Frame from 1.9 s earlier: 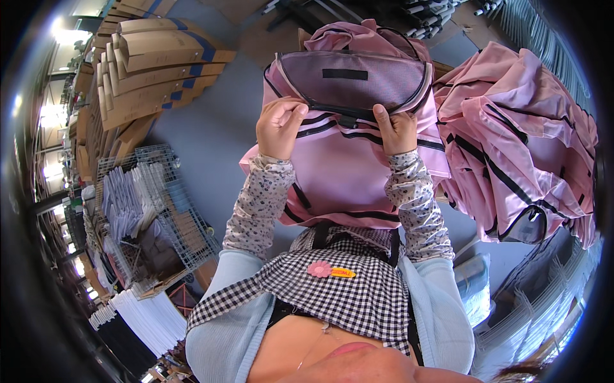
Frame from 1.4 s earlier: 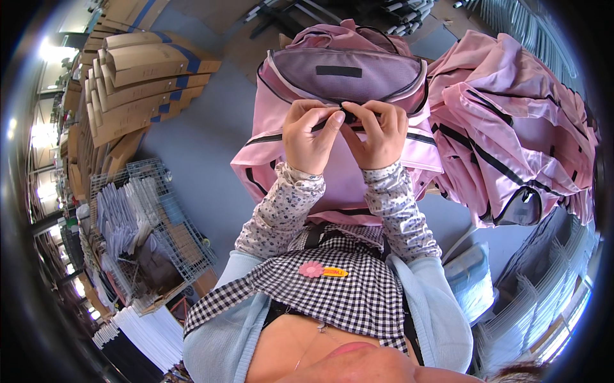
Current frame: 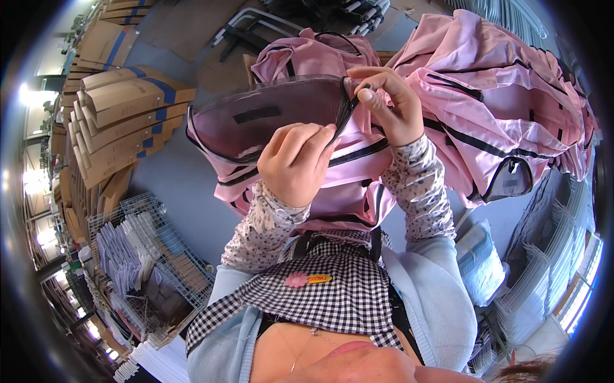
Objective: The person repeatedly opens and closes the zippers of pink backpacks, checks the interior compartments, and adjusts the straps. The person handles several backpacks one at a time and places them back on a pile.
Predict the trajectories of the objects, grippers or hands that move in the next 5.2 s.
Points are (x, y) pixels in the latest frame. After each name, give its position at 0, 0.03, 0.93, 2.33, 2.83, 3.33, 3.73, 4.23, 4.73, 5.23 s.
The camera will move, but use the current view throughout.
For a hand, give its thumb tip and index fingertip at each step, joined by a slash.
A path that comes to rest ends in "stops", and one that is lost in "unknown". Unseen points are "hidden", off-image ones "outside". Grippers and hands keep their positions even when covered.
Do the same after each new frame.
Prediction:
pink backpack with black trim and mesh panel: (297, 153) (298, 152) (307, 159) (286, 166) (280, 174) (278, 174) (266, 176) (266, 197) (266, 221) (285, 209)
left hand: (328, 137)/(329, 125) (329, 139)/(329, 127) (312, 161)/(318, 153) (308, 118)/(308, 111) (306, 153)/(302, 142) (257, 191)/(255, 190) (213, 180)/(212, 177) (240, 177)/(237, 171) (224, 153)/(225, 145) (270, 246)/(259, 242)
right hand: (359, 91)/(359, 87) (359, 89)/(355, 86) (359, 127)/(363, 124) (324, 103)/(312, 93) (317, 131)/(292, 113) (311, 146)/(290, 118) (325, 161)/(314, 157) (283, 175)/(279, 166) (329, 240)/(323, 239) (310, 224)/(322, 203)

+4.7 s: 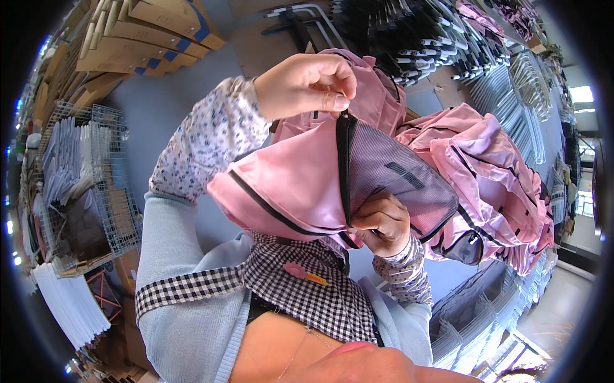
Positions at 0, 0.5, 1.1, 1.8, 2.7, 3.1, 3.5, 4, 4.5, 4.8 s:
pink backpack with black trim and mesh panel: (326, 182) (356, 180) (337, 182) (340, 173) (334, 163) (330, 161) (334, 158) (467, 177) (476, 182) (476, 182)
left hand: (346, 106)/(348, 100) (340, 203)/(353, 192) (343, 116)/(349, 105) (257, 142)/(267, 140) (214, 101)/(213, 100) (219, 136)/(223, 141) (255, 186)/(254, 184) (397, 199)/(394, 187) (396, 216)/(390, 213) (340, 229)/(337, 229)
right hand: (354, 225)/(357, 221) (350, 204)/(370, 191) (368, 165)/(380, 160) (406, 230)/(393, 222) (450, 212)/(453, 212) (415, 224)/(410, 222) (348, 206)/(353, 205) (498, 240)/(509, 239) (516, 268)/(532, 261) outside/(527, 371)

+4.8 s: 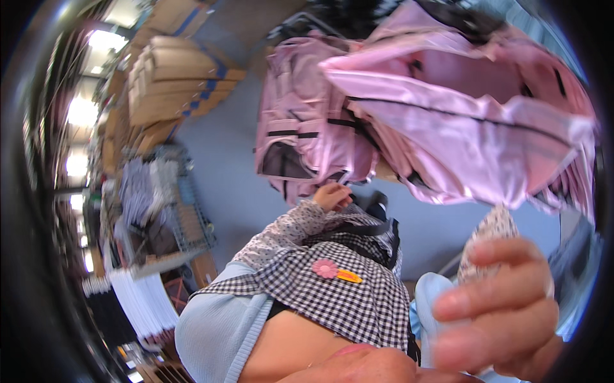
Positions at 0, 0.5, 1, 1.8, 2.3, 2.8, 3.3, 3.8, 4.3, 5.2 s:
pink backpack with black trim and mesh panel: (307, 120) (278, 109) (276, 93) (223, 82) (255, 98) (266, 96) (266, 94) (264, 96) (262, 97) (270, 85)
left hand: (347, 188)/(350, 191) (295, 150)/(294, 148) (298, 129)/(296, 128) (247, 116)/(248, 114) (274, 168)/(271, 165) (293, 160)/(293, 153) (303, 153)/(305, 157) (302, 154)/(302, 158) (308, 156)/(310, 160) (302, 153)/(306, 149)

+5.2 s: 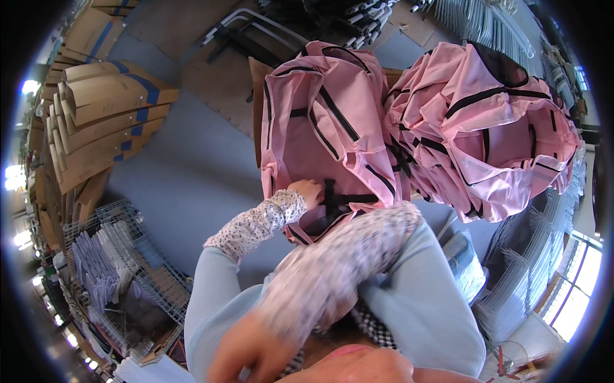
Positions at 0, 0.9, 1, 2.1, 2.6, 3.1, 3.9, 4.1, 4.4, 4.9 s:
left hand: (322, 197)/(321, 189) (334, 104)/(339, 89) (313, 109)/(313, 96) (317, 119)/(314, 106) (319, 120)/(318, 107) (323, 122)/(324, 109) (344, 214)/(342, 220) (347, 220)/(346, 219) (335, 189)/(339, 198) (343, 180)/(344, 193)
right hand: outside (329, 134)/(332, 134) (358, 104)/(367, 94) (341, 112)/(342, 110) (341, 113)/(341, 112) (334, 113)/(339, 110) (322, 105)/(318, 107) (330, 135)/(325, 137) (337, 152)/(332, 157) (338, 151)/(332, 155)

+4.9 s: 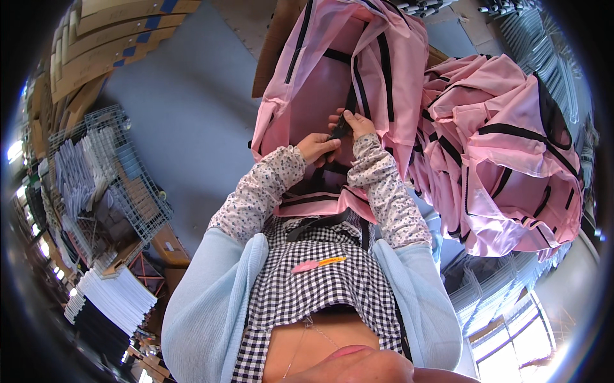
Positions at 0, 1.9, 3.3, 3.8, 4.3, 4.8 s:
pink backpack with black trim and mesh panel: (336, 107) (315, 180) (380, 324) (363, 132) (333, 111) (333, 120)
left hand: (339, 142)/(336, 156) (227, 157)/(239, 145) unknown
right hand: (344, 109)/(337, 110) (395, 204)/(392, 196) (509, 303)/(540, 228) (469, 92)/(480, 75) (406, 118)/(407, 94) (388, 152)/(383, 130)

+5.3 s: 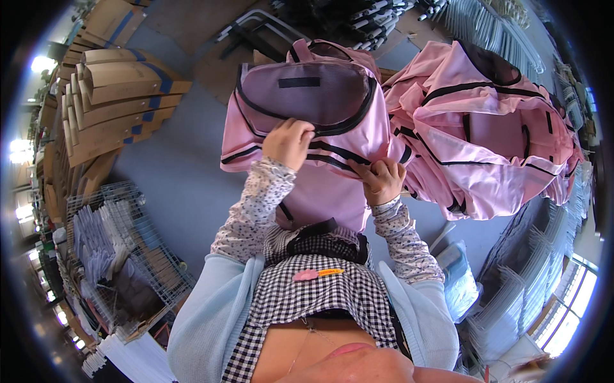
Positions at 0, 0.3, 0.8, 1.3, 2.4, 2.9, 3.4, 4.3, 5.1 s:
pink backpack with black trim and mesh panel: (315, 144) (311, 149) (302, 154) (297, 150) (297, 147) (322, 163) (306, 158) (326, 173) (315, 181)
left hand: (310, 133)/(308, 128) (272, 136)/(269, 134) (274, 147)/(268, 145) (286, 153)/(281, 150) (250, 92)/(245, 86) (278, 215)/(280, 217) (245, 179)/(254, 166) (274, 217)/(267, 203) (259, 220)/(269, 209)
right hand: (365, 173)/(352, 160) (362, 174)/(355, 158) (319, 155)/(322, 149) (315, 159)/(315, 143) (310, 137)/(317, 118) (317, 236)/(312, 209) (299, 232)/(279, 226) (310, 237)/(303, 226) (397, 201)/(362, 183)

